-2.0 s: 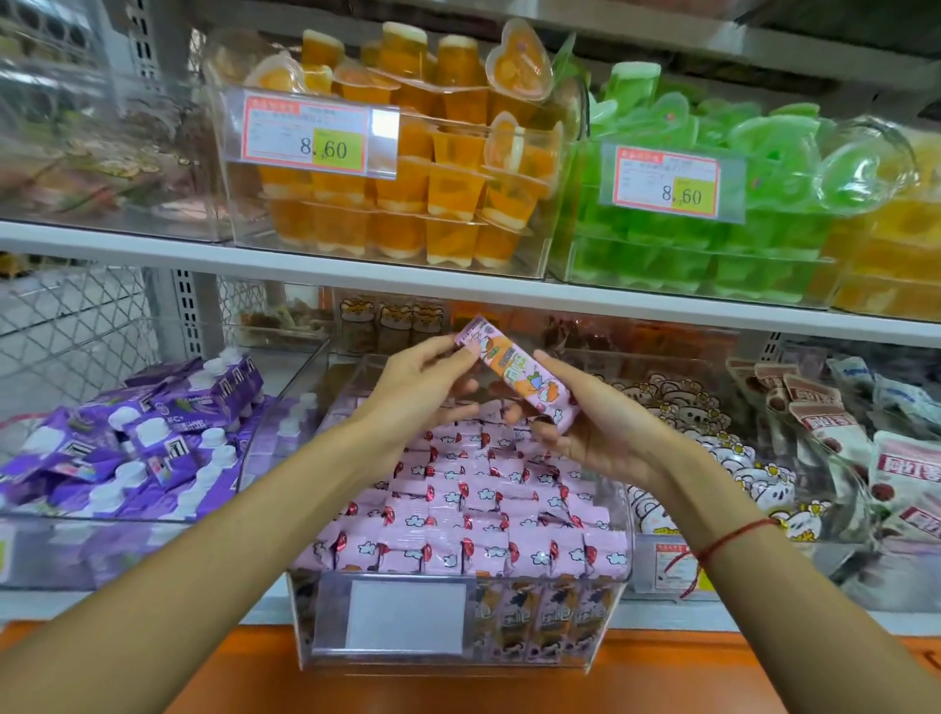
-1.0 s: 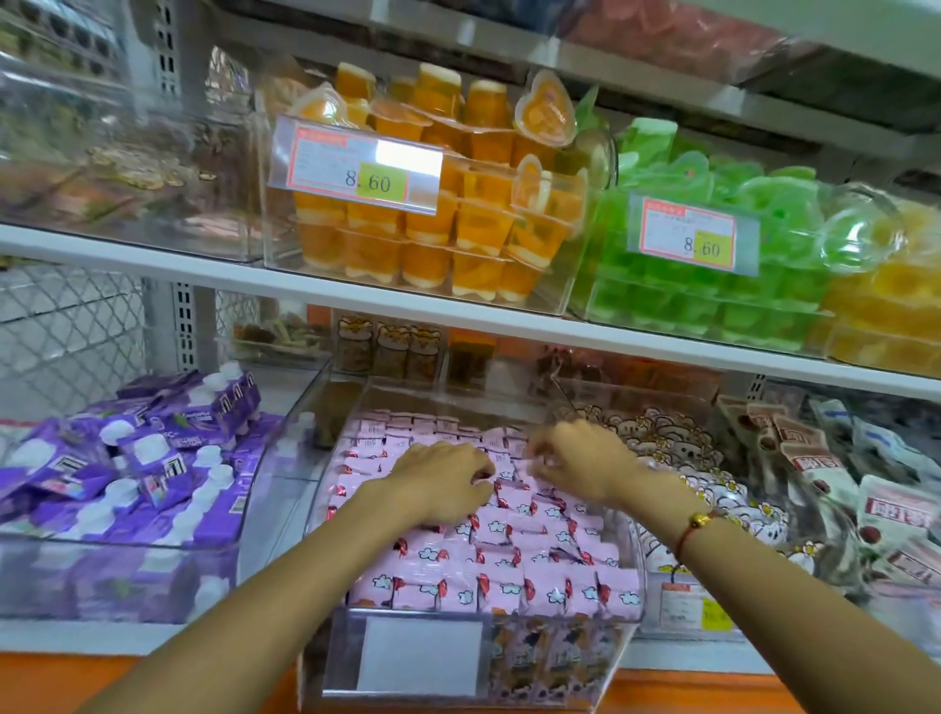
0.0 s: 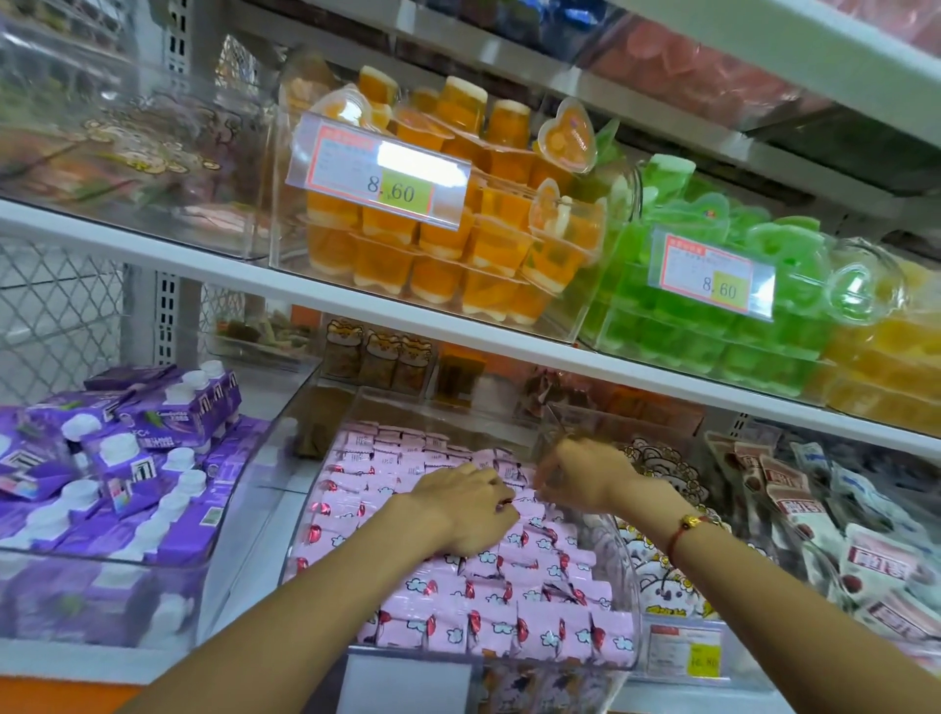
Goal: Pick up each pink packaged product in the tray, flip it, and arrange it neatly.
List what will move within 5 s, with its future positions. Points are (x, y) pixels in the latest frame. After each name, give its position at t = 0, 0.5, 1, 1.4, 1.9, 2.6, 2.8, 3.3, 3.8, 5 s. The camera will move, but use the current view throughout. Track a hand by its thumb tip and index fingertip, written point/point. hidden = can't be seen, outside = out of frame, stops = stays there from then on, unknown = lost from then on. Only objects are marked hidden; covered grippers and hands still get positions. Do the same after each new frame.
pink snack packet: (528, 480) (555, 466) (563, 439) (562, 445) (539, 435) (547, 484) (545, 485) hidden hidden hidden
left hand: (517, 501)/(514, 486) (517, 501)/(515, 483) (552, 466)/(555, 414) (543, 415)/(550, 457) (561, 423)/(540, 412) (510, 497)/(514, 482) (509, 496)/(512, 477) (531, 495)/(530, 504) (319, 479)/(329, 449) (298, 488)/(300, 474)
right hand: (533, 485)/(527, 479) (581, 427)/(571, 432) (615, 427)/(595, 427) (585, 414)/(566, 425) (545, 458)/(551, 396) (539, 483)/(546, 462) (563, 481)/(555, 443) (599, 512)/(592, 494) (383, 479)/(380, 448) (343, 442)/(346, 459)

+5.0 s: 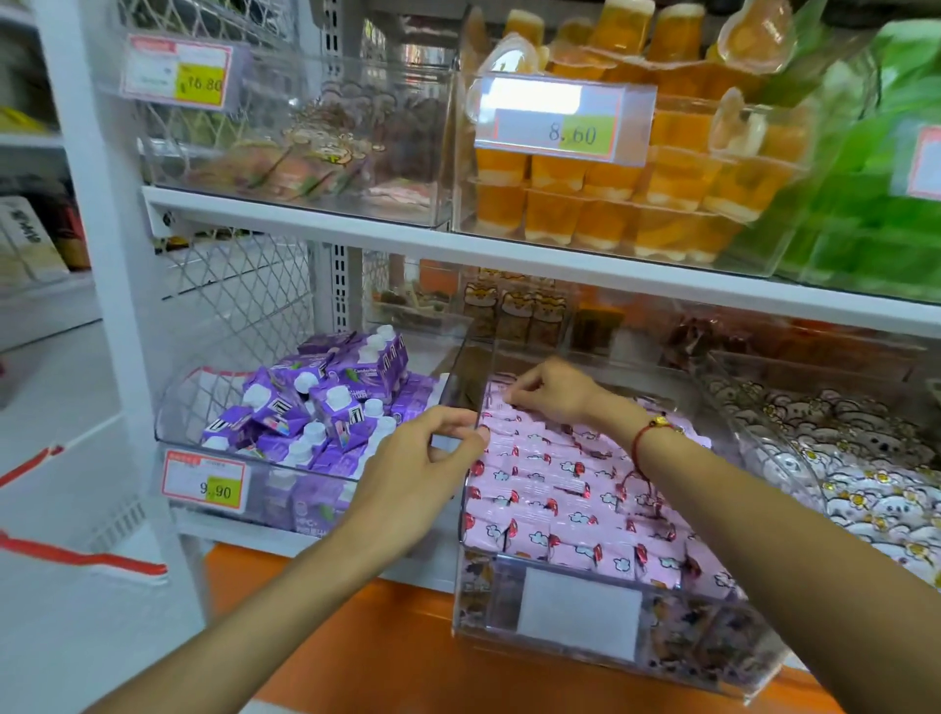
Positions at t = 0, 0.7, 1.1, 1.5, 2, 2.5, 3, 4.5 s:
pink snack packet: (500, 393) (539, 359) (554, 392) (541, 405) (558, 364) (497, 395) hidden hidden
pink snack packet: hidden hidden hidden hidden hidden hidden (530, 401) (562, 360)
left hand: (487, 429)/(486, 418) (489, 429)/(485, 415) (538, 444)/(552, 386) (504, 372)/(492, 433) (476, 423)/(479, 390) (477, 419)/(493, 400) (485, 420)/(496, 402) (565, 342)/(571, 364)
right hand: (505, 393)/(507, 408) (585, 325)/(570, 323) (611, 353)/(589, 362) (534, 409)/(527, 337) (559, 362)/(588, 342) (494, 395)/(502, 397) (533, 397)/(529, 387) (600, 346)/(580, 367)

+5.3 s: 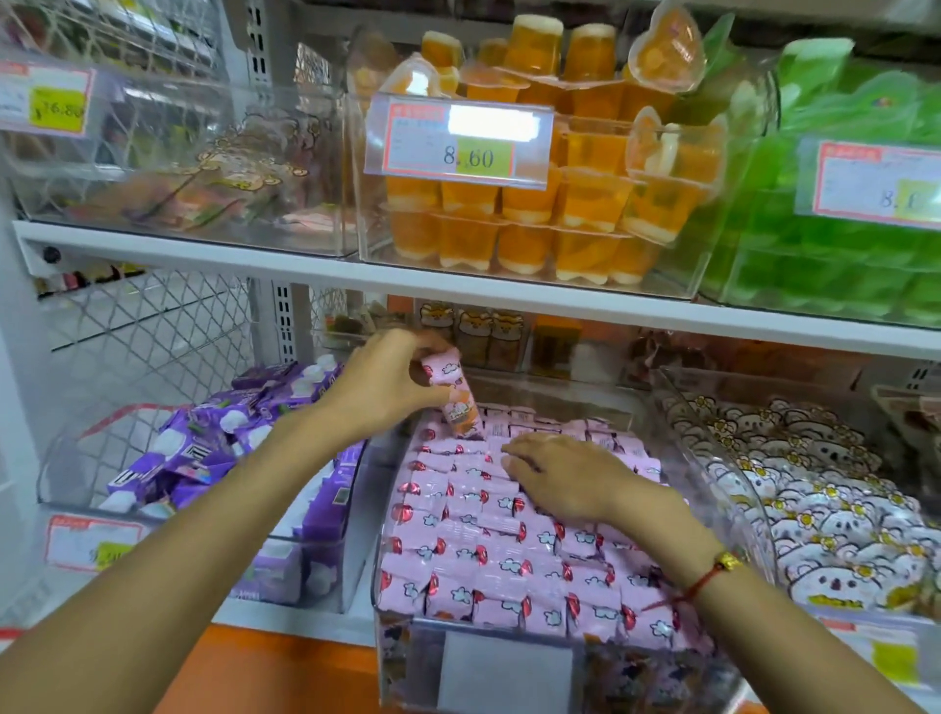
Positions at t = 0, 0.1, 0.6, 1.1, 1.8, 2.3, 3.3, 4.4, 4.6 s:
pink snack packet: (453, 392) (461, 399) (487, 432) hidden hidden hidden hidden hidden hidden
pink snack packet: hidden hidden hidden hidden (503, 392) (526, 406) (526, 416) hidden hidden
left hand: (461, 395)/(457, 348) (474, 401)/(471, 352) (477, 434)/(483, 423) (506, 437)/(507, 428) (496, 337)/(498, 347) (491, 349)/(493, 330) (496, 428)/(508, 402) (521, 425)/(526, 416) (536, 447)/(531, 434)
right hand: (501, 451)/(500, 446) (502, 455)/(506, 458) (516, 457)/(507, 431) (518, 493)/(505, 462) (521, 453)/(516, 469) (521, 385)/(505, 407) (535, 415)/(534, 380) (546, 488)/(527, 465) (544, 484)/(526, 465)

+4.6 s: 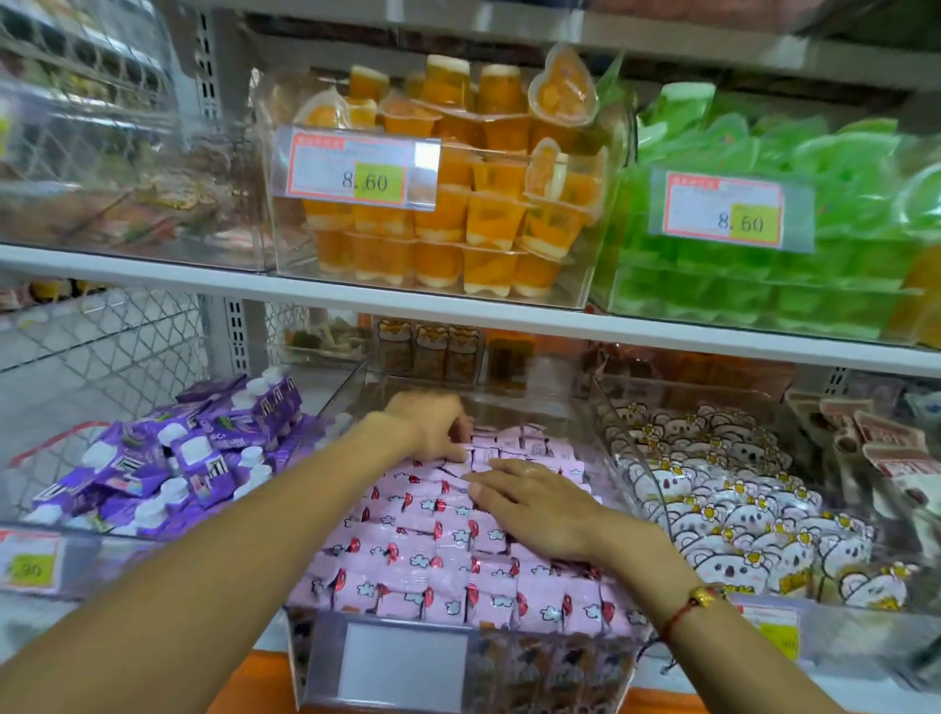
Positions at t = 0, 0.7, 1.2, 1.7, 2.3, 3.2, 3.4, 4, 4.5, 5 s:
pink snack packet: hidden (458, 434) (445, 396) (479, 408) (521, 403) (460, 434) (462, 444) hidden hidden hidden
pink snack packet: hidden hidden hidden hidden hidden hidden hidden (487, 446) (506, 407) (489, 400)
left hand: (469, 450)/(467, 439) (463, 394)/(456, 397) (423, 334)/(431, 350) (449, 367)/(450, 362) (451, 408)/(463, 395) (413, 424)/(458, 400) (445, 434)/(471, 422) (468, 458)/(490, 451) (468, 451)/(487, 450) (481, 420)/(487, 374)
right hand: (467, 483)/(457, 467) (465, 483)/(459, 467) (470, 412)/(484, 376) (500, 391)/(492, 410) (539, 393)/(557, 407) (467, 439)/(460, 424) (500, 450)/(473, 432) (482, 440)/(488, 446) (544, 363)/(537, 369) (535, 392)/(521, 395)

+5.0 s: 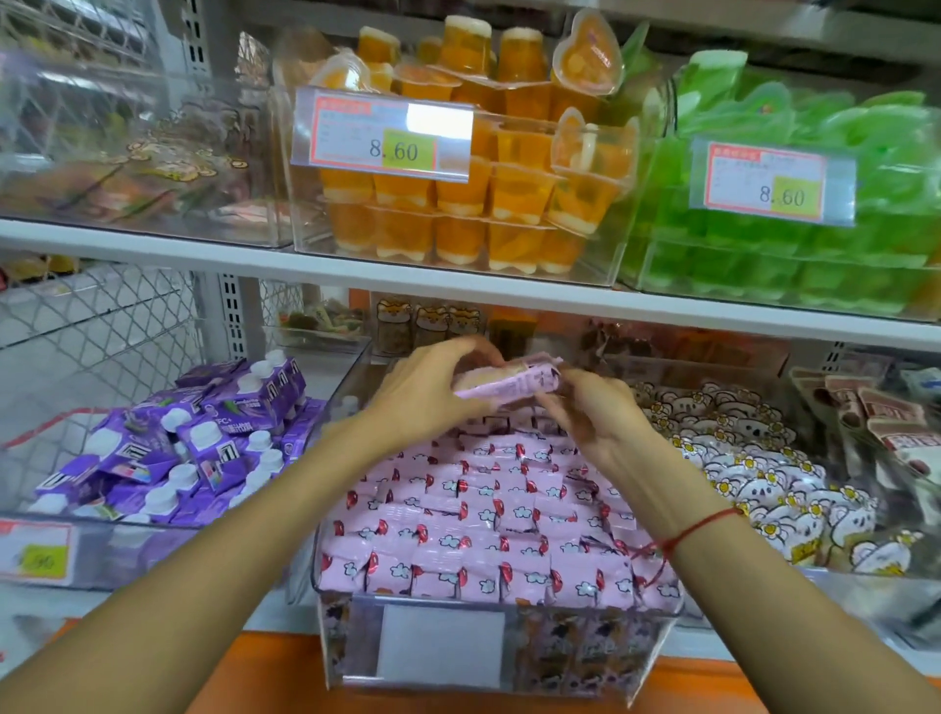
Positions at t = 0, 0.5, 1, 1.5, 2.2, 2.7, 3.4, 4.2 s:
pink snack packet: hidden hidden hidden hidden hidden (524, 427) (531, 381) (547, 356)
left hand: (501, 402)/(506, 356) (493, 353)/(496, 394) (522, 398)/(498, 353) (475, 436)/(486, 422) (496, 444)/(509, 438) (497, 446)/(512, 441) (530, 412)/(521, 362) (491, 367)/(501, 393)
right hand: (552, 375)/(538, 377) (516, 368)/(527, 364) (515, 386)/(524, 363) (525, 389)/(538, 355) (553, 387)/(539, 384) (531, 416)/(531, 428) (584, 358)/(567, 360) (540, 371)/(555, 360)

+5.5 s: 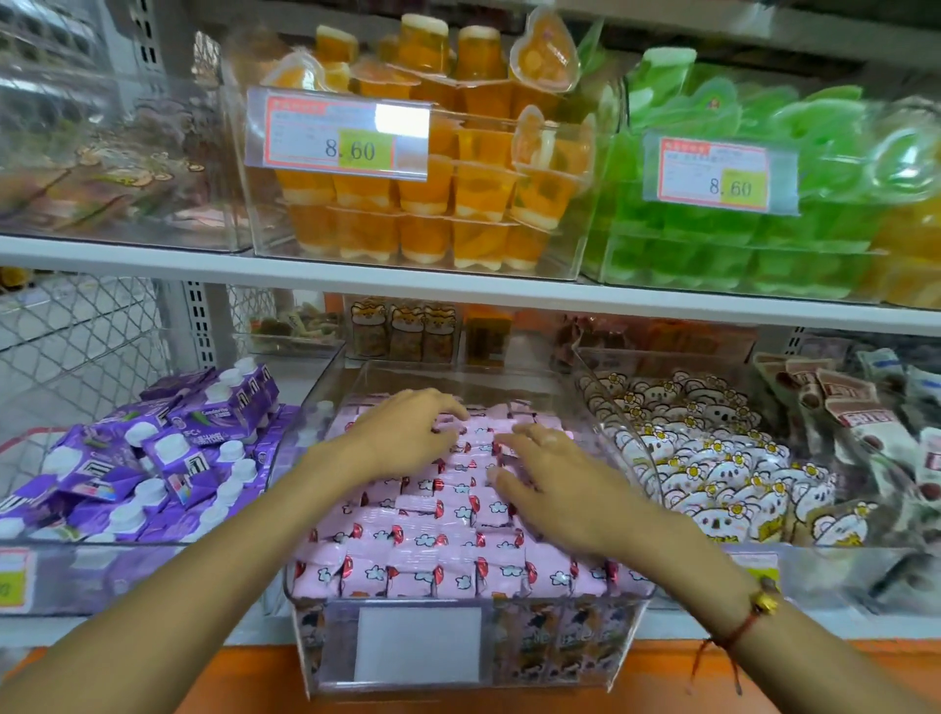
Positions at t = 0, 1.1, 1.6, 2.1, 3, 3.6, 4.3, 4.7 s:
pink snack packet: hidden (529, 419) (528, 380) (548, 412) (556, 388) (527, 429) hidden hidden
left hand: (461, 428)/(472, 412) (528, 399)/(524, 403) (478, 365)/(487, 368) (495, 413)/(501, 417) (498, 424)/(507, 416) (503, 421)/(531, 407) (555, 428)/(545, 423) (558, 411)/(546, 417)
right hand: (488, 464)/(491, 423) (496, 480)/(495, 452) (537, 412)/(555, 359) (525, 424)/(527, 415) (559, 383)/(580, 374) (532, 458)/(515, 443) (551, 494)/(535, 500) (548, 493)/(530, 493)

